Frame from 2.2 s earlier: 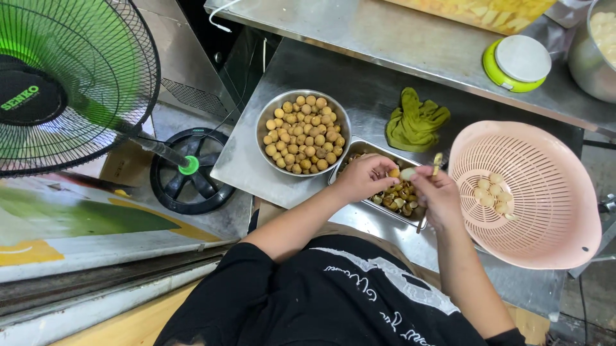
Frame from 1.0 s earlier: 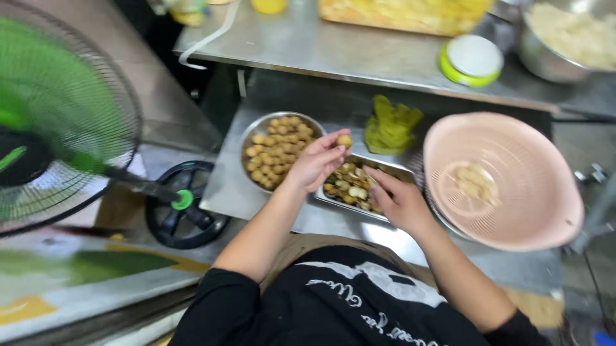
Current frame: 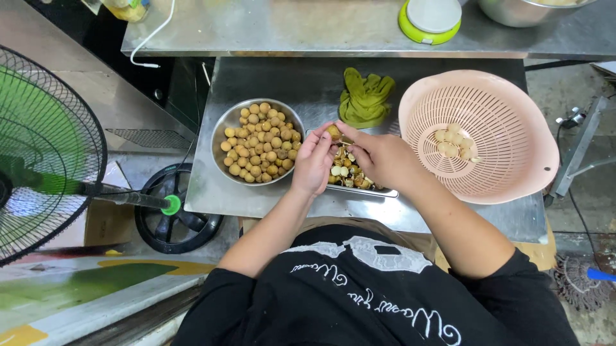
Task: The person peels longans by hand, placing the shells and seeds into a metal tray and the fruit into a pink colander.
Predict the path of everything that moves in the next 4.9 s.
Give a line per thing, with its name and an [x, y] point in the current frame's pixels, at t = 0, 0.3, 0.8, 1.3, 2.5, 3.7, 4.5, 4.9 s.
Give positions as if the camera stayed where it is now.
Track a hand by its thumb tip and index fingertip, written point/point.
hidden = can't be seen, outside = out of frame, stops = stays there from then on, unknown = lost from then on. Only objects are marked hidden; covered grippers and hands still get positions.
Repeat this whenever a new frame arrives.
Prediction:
small metal pitting knife: hidden hidden hidden [362, 154] [349, 152] [399, 166] [402, 166] [348, 161]
longan: [334, 132] [333, 132] [339, 139] [346, 154] [335, 144] [337, 152] [337, 160] [336, 160]
left hand: [325, 136]/[331, 125] [325, 136]/[330, 125] [329, 139]/[340, 136] [342, 157]/[350, 150] [333, 150]/[334, 134] [331, 153]/[337, 149] [332, 149]/[333, 163] [328, 147]/[338, 163]
right hand: [352, 153]/[339, 126] [352, 151]/[338, 123] [353, 150]/[341, 129] [362, 153]/[355, 142] [353, 160]/[351, 158] [355, 161]/[356, 156] [355, 168]/[346, 153] [344, 163]/[341, 173]

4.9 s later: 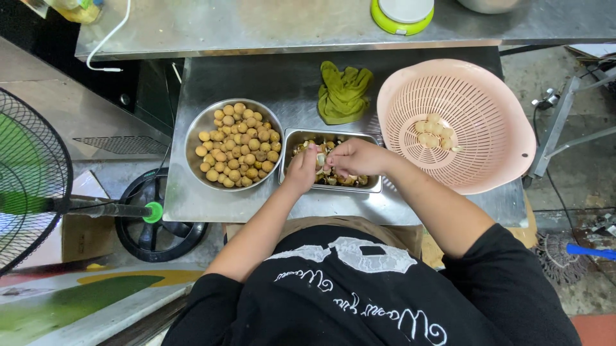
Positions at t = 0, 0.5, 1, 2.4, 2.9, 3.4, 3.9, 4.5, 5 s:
small metal pitting knife: [332, 160] [333, 163] [346, 148] [347, 149] [432, 107] [331, 179] [388, 158] [386, 160] [337, 154]
longan: [321, 159] [321, 161] [323, 151] [332, 153] hidden hidden hidden hidden hidden
left hand: [312, 146]/[323, 161] [315, 148]/[325, 160] [318, 155]/[324, 144] [328, 165]/[328, 151] [279, 143]/[277, 129] [262, 141]/[260, 128] [298, 142]/[308, 133] [303, 138]/[314, 144] [306, 150]/[314, 138]
right hand: [328, 161]/[326, 172] [335, 162]/[331, 171] [337, 151]/[336, 151] [337, 159]/[335, 148] [413, 118]/[422, 105] [324, 187]/[324, 175] [328, 155]/[305, 131] [321, 153]/[306, 135] [339, 159]/[336, 145]

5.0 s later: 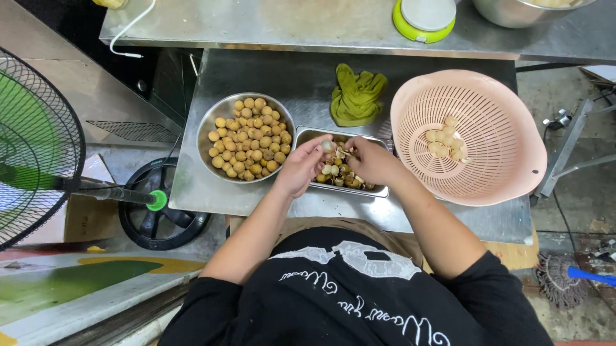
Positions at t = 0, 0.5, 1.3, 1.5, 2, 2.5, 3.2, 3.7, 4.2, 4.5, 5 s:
small metal pitting knife: [350, 156] [342, 149] [341, 159] [400, 174] [402, 171] [373, 166] [341, 161] [344, 148] [354, 146] [356, 149] [352, 153]
longan: [327, 146] [327, 141] [328, 155] [332, 155] [333, 159] [330, 160] [327, 158] [326, 147] [338, 156] [338, 148] [342, 152]
left hand: [320, 149]/[329, 138] [325, 146]/[329, 133] [319, 140]/[331, 154] [325, 148]/[331, 148] [327, 152]/[335, 154] [326, 146]/[324, 164] [325, 146]/[331, 168] [322, 153]/[326, 143] [324, 152]/[326, 144] [328, 143]/[328, 136] [341, 158]/[337, 152]
right hand: [352, 161]/[350, 148] [348, 157]/[343, 151] [342, 163]/[347, 160] [349, 164]/[351, 162] [344, 164]/[346, 159] [341, 167]/[344, 167] [345, 163]/[341, 171] [334, 152]/[331, 144] [345, 148]/[347, 144] [347, 149]/[348, 147] [341, 164]/[342, 154]

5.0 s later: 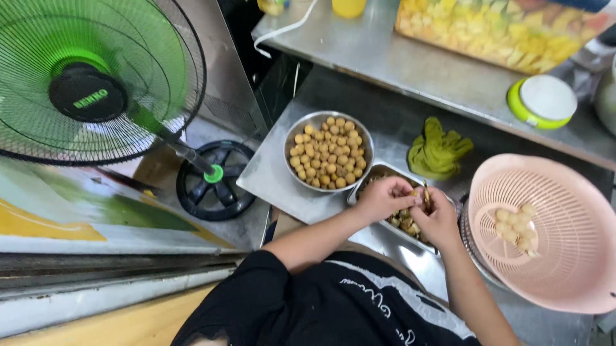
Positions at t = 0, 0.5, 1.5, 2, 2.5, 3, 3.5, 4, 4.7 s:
small metal pitting knife: [427, 199] [520, 206] [438, 205] [513, 233] [516, 228] [455, 213] [414, 203] [422, 191] [411, 197]
longan: [418, 195] [500, 198] hidden hidden hidden hidden hidden hidden hidden
longan: hidden hidden [360, 130] [413, 170] [417, 183] [400, 188] [402, 189] [408, 180] [394, 194]
left hand: [415, 200]/[412, 193] [403, 196]/[399, 178] [361, 141]/[360, 125] [404, 168]/[418, 163] [409, 181]/[417, 178] [394, 188]/[400, 192] [398, 192]/[403, 183] [405, 185]/[411, 173] [396, 180]/[399, 194]
right hand: [413, 205]/[416, 197] [489, 206]/[504, 200] [435, 212]/[431, 194] [441, 196]/[439, 165] [436, 204]/[425, 176] [413, 203]/[407, 184] [413, 209]/[412, 205] [422, 198]/[419, 191] [412, 204]/[418, 207]

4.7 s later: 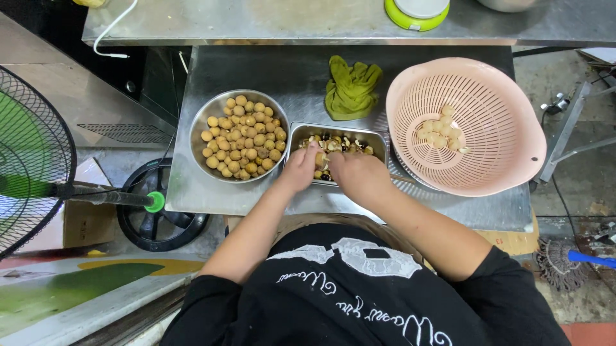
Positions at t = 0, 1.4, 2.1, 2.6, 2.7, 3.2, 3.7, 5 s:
small metal pitting knife: [330, 159] [335, 163] [339, 163] [339, 161] [339, 162] [344, 150] [349, 143] [405, 139]
longan: [320, 158] [328, 160] [329, 158] [324, 153] [325, 153] [332, 149] [324, 140] hidden
left hand: [315, 143]/[325, 155] [322, 154]/[322, 160] [322, 148]/[334, 159] [318, 146]/[330, 157] [318, 147]/[330, 157] [328, 154]/[333, 140] [317, 143]/[324, 132] [198, 135]/[202, 128]
right hand: [333, 165]/[340, 166] [334, 164]/[338, 168] [339, 164]/[335, 174] [342, 160]/[338, 171] [340, 164]/[339, 174] [340, 154]/[338, 147] [334, 153]/[337, 147] [393, 144]/[395, 132]

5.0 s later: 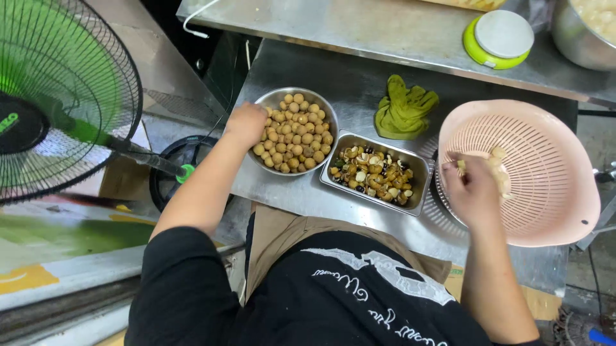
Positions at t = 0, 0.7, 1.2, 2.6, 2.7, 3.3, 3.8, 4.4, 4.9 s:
small metal pitting knife: [462, 168] [477, 186] [452, 189] [385, 172] [386, 171] [381, 174] [401, 172] [386, 160] [393, 161]
longan: hidden [374, 148] [373, 152] [369, 165] [374, 165] [368, 170] [378, 166] [380, 162] [377, 158]
left hand: [257, 121]/[261, 116] [367, 149]/[378, 140] [369, 151]/[378, 154] [369, 152]/[372, 168] [369, 156]/[376, 159] [365, 150]/[370, 168] [376, 169]/[378, 160] [376, 166]/[382, 161] [364, 151]/[372, 147]
right hand: [449, 170]/[452, 159] [396, 167]/[385, 139] [393, 170]/[382, 144] [383, 176]/[386, 171] [386, 177]/[388, 171] [381, 174]/[376, 182] [396, 176]/[401, 175] [386, 168]/[391, 163] [383, 164]/[383, 163]

